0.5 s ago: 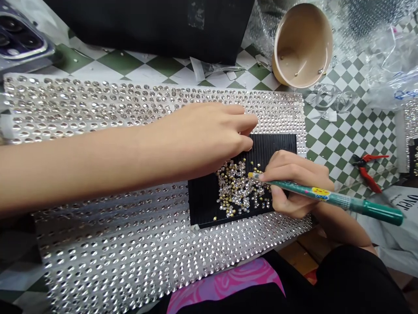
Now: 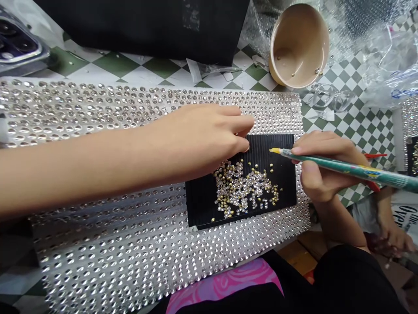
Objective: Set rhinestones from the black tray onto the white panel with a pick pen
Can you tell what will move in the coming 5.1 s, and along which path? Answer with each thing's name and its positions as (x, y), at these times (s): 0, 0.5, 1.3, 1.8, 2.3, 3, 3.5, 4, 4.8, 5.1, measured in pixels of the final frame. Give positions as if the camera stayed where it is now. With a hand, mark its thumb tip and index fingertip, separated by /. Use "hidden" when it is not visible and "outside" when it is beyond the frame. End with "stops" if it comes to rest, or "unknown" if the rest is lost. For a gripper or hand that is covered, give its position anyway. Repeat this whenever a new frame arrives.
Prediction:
green pick pen with yellow tip: (346, 168) (338, 161) (344, 163) (346, 120) (343, 119) (338, 118) (354, 170) (304, 191) (354, 119) (336, 184)
left hand: (227, 139)/(229, 154) (231, 141)/(229, 155) (215, 139)/(236, 151) (217, 136)/(237, 153) (218, 138)/(235, 153) (221, 135)/(236, 153) (217, 134)/(239, 151) (217, 136)/(231, 153) (216, 132)/(239, 151) (223, 135)/(233, 153)
right hand: (300, 156)/(294, 155) (282, 152)/(276, 152) (291, 152)/(284, 150) (315, 109)/(310, 102) (311, 112)/(303, 105) (309, 109)/(300, 106) (299, 149)/(303, 130) (261, 176)/(250, 174) (318, 112)/(315, 103) (277, 167)/(267, 166)

